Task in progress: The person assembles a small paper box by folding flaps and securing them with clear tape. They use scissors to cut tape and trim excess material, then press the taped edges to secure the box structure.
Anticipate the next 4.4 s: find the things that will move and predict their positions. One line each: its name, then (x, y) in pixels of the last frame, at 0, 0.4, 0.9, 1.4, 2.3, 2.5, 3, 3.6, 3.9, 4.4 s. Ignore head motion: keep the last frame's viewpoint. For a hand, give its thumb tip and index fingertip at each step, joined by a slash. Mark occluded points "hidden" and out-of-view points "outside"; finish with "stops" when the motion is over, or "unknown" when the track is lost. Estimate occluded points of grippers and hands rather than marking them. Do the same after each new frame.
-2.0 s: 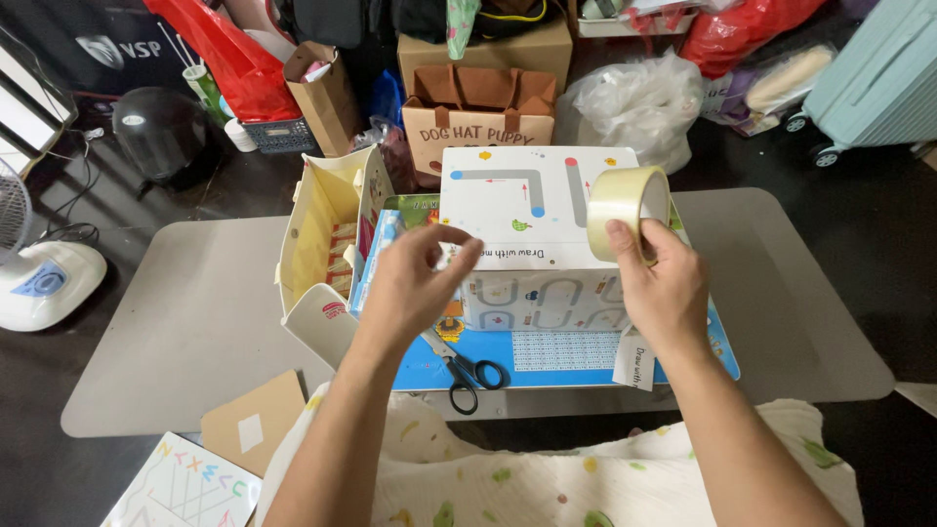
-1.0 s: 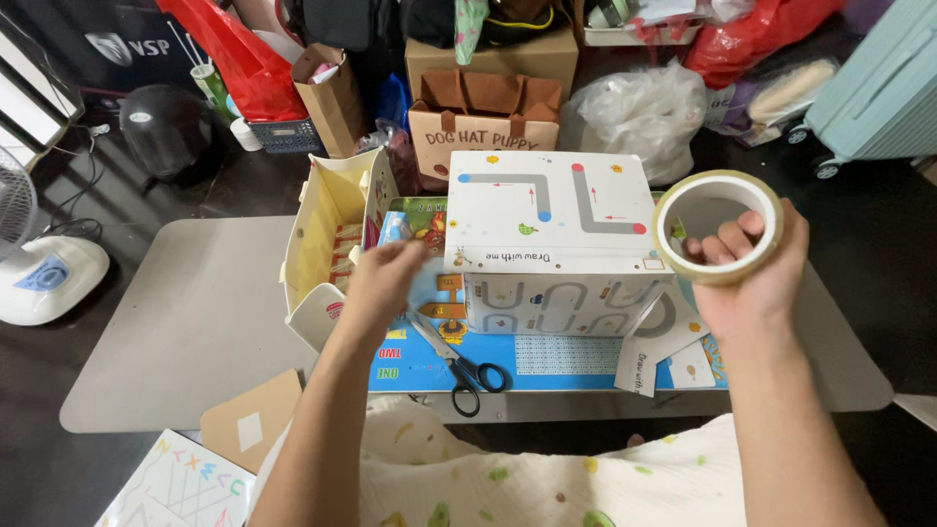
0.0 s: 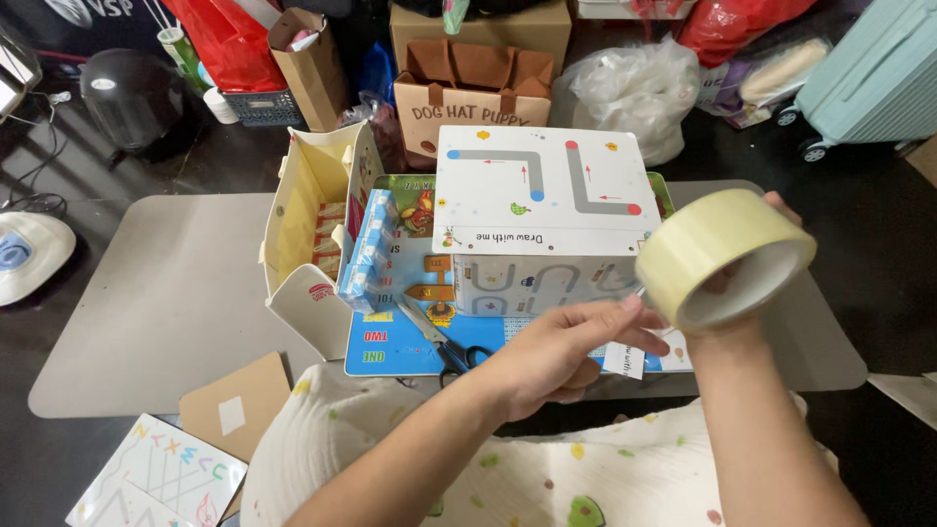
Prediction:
roll of clear tape: (726, 263) (619, 265) (554, 286) (565, 282) (578, 212) (576, 224) stops
black-handled scissors: (445, 346) (445, 346) (445, 346) (445, 346) (445, 346) (445, 346) (460, 357) (523, 378) (510, 341) (497, 312)
left hand: (622, 303)/(657, 330) (550, 260)/(550, 271) (519, 246)/(501, 247) (496, 234)/(496, 239) (490, 250)/(486, 245) (484, 251)/(482, 249) (475, 241)/(489, 255) (479, 248)/(489, 254) (479, 250)/(488, 261) (478, 256)/(485, 260)
right hand: (785, 215)/(753, 243) (707, 224)/(657, 245) (561, 330)/(557, 262) (583, 294)/(576, 254) (563, 228)/(616, 193) (529, 304)/(534, 305) (480, 383)/(492, 363) (522, 404)/(532, 415) (510, 365)/(503, 381) (491, 336)/(489, 364)

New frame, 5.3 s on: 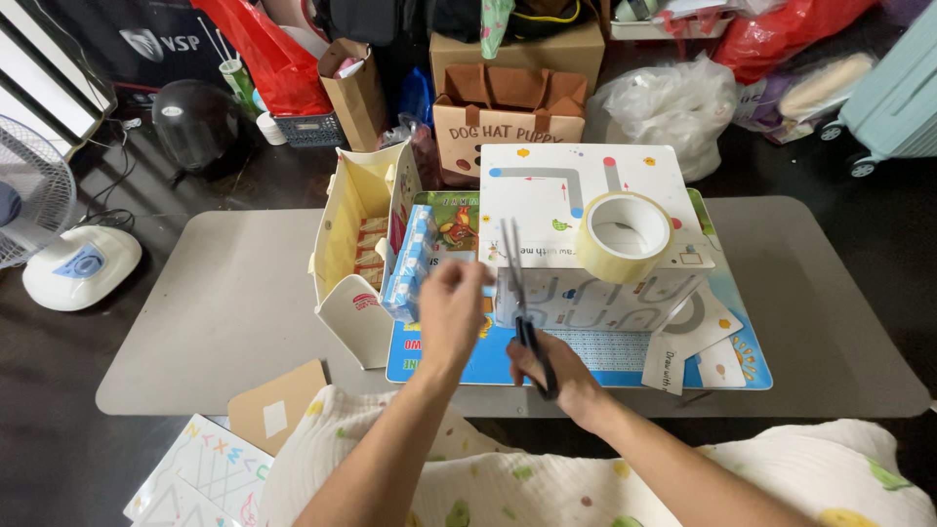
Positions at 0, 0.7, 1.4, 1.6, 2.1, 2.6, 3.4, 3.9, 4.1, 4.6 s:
black-handled scissors: (524, 319) (522, 351) stops
piece of clear tape: (486, 278) (516, 278) (559, 293) (563, 295) (559, 314) (539, 358) (570, 302) (583, 298) (580, 316) (563, 321)
left hand: (477, 265)/(486, 282) (480, 259)/(509, 266) (519, 276)/(537, 279) (526, 285)/(546, 266) (539, 330)/(552, 243) (504, 332)/(533, 256) (563, 293)/(571, 280) (575, 309)/(587, 302) (564, 331)/(571, 321) (558, 325)/(564, 318)
right hand: (515, 348)/(520, 369) (531, 334)/(529, 321) (592, 304)/(584, 293) (576, 304)/(570, 296) (561, 334)/(561, 301) (544, 372)/(549, 355) (570, 324)/(572, 317) (591, 306)/(592, 292) (582, 319)/(593, 259) (570, 331)/(571, 318)

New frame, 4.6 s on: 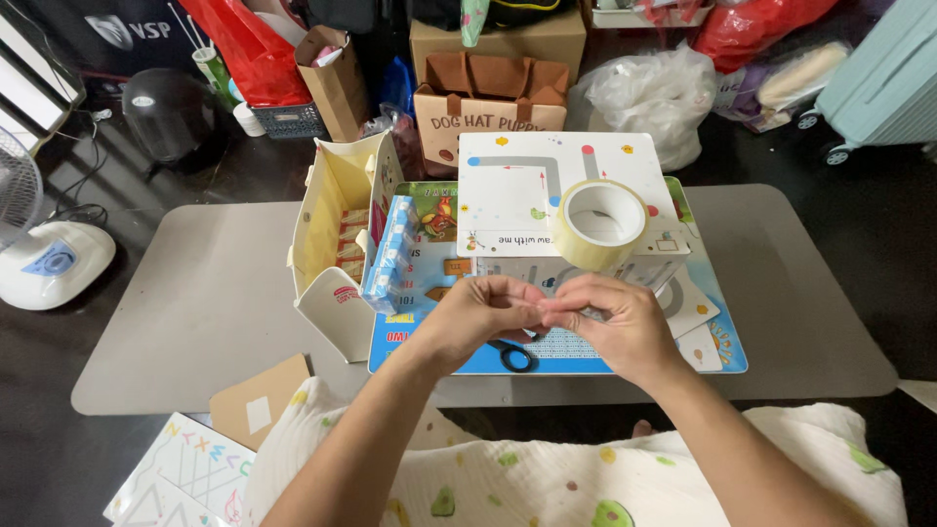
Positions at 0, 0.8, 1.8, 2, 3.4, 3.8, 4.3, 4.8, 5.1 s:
black-handled scissors: (505, 343) (505, 343) (505, 343) (505, 343) (505, 343) (493, 341) (532, 374) (525, 337) (527, 313)
left hand: (538, 312)/(544, 305) (550, 283)/(544, 317) (525, 285)/(528, 280) (523, 281)/(528, 275) (529, 213)/(519, 194) (512, 241)/(511, 236) (507, 244)/(505, 243) (501, 235)/(501, 237) (500, 236)/(498, 240)
right hand: (550, 319)/(551, 305) (552, 325)/(551, 273) (564, 333)/(563, 325) (565, 341)/(560, 328) (545, 331)/(538, 318) (522, 363)/(518, 338) (528, 409)/(528, 383) (509, 377)/(516, 354) (508, 353)/(516, 339)

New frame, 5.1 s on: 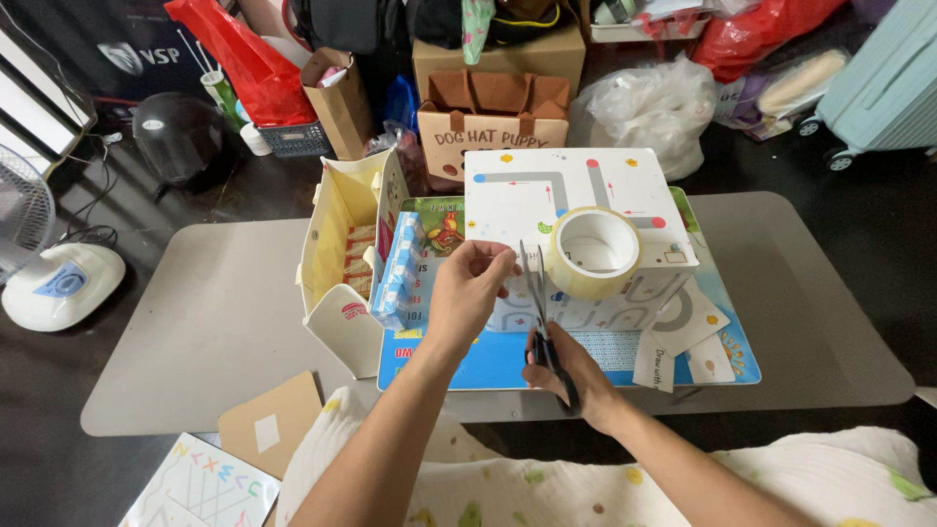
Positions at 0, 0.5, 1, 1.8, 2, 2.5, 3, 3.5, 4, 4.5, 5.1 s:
roll of clear tape: (593, 252) (593, 252) (593, 252) (593, 252) (594, 259) (772, 260) (687, 325) (690, 325) stops
white printed paper box: (571, 239) (571, 239) (571, 239) (571, 239) (571, 239) (571, 239) (571, 239) (571, 239) (572, 236) (567, 232) (523, 225)
black-handled scissors: (543, 331) (536, 322) (533, 338) (502, 350) stops
piece of clear tape: hidden (516, 262) (471, 245) (464, 240) (484, 243) (549, 266) (585, 286) (602, 282) (748, 166) (735, 186) (662, 230)
left hand: (511, 254)/(509, 257) (509, 252)/(500, 254) (466, 238)/(452, 227) (456, 242)/(444, 221) (476, 240)/(464, 216) (541, 274)/(541, 248) (582, 290)/(579, 283) (577, 289)/(572, 258) (545, 263)/(539, 248) (508, 255)/(476, 240) (426, 209)/(411, 195)
right hand: (522, 370)/(529, 355) (514, 360)/(531, 354) (503, 371)/(523, 331) (560, 315)/(565, 295) (579, 293)/(608, 258) (730, 257)/(759, 271) (674, 304)/(721, 286) (620, 280)/(622, 273) (678, 247)/(747, 182) (670, 253)/(734, 196) (572, 311)/(647, 246)

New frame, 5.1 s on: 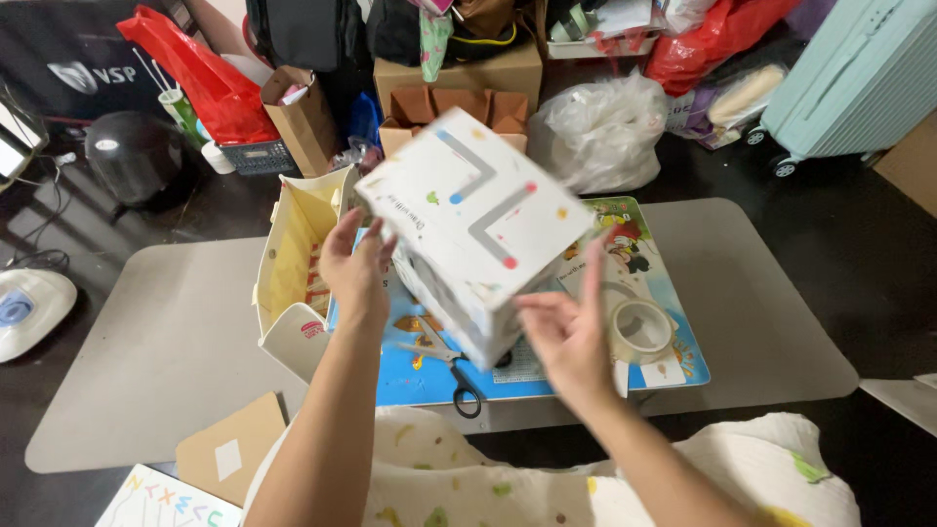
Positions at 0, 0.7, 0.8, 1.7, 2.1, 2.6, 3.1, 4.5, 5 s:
white printed paper box: (476, 234) (507, 237) (516, 235) (518, 239) (519, 238) (519, 238) (520, 236) (516, 236) (510, 227)
piece of clear tape: (605, 234) (654, 202) (662, 206) (629, 212) (546, 282) (543, 284) (539, 282) hidden hidden
left hand: (381, 223)/(367, 208) (453, 245)/(426, 218) (465, 259)/(430, 227) (525, 292)/(518, 265) (543, 302)/(529, 279) (538, 299)/(528, 292) (534, 294)/(518, 300) (536, 270)/(440, 219) (527, 269)/(442, 236)
right hand: (524, 317)/(593, 250) (566, 260)/(651, 211) (576, 257)/(660, 216) (620, 235)/(632, 215) (562, 291)/(551, 280) (554, 293)/(549, 275) (548, 288)/(544, 269) (546, 272)/(582, 257) (544, 256)/(574, 255)

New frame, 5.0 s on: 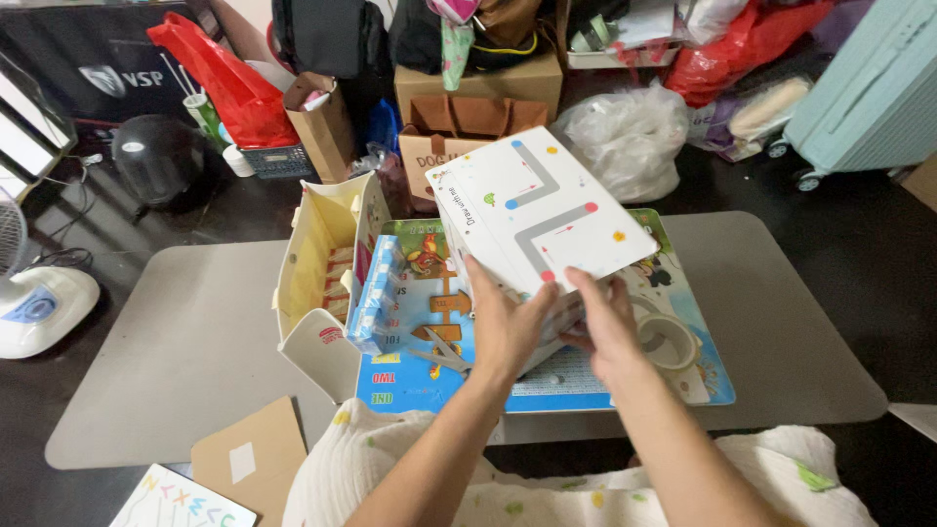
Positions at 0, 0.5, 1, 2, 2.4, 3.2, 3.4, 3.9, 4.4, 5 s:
left hand: (553, 285)/(467, 248) (490, 276)/(443, 265) (438, 254)/(438, 265) (485, 275)/(483, 295) (486, 283)/(478, 292) (457, 255)/(441, 241) (460, 258)/(441, 244) (492, 278)/(441, 242) (488, 288)/(473, 256) (482, 287)/(481, 260)
right hand: (569, 272)/(597, 271) (601, 248)/(605, 246) (648, 227)/(643, 216) (575, 284)/(591, 256) (497, 327)/(502, 292) (490, 312)/(502, 287) (489, 314)/(507, 290) (525, 308)/(553, 269) (543, 315)/(555, 270) (550, 315)/(558, 272)

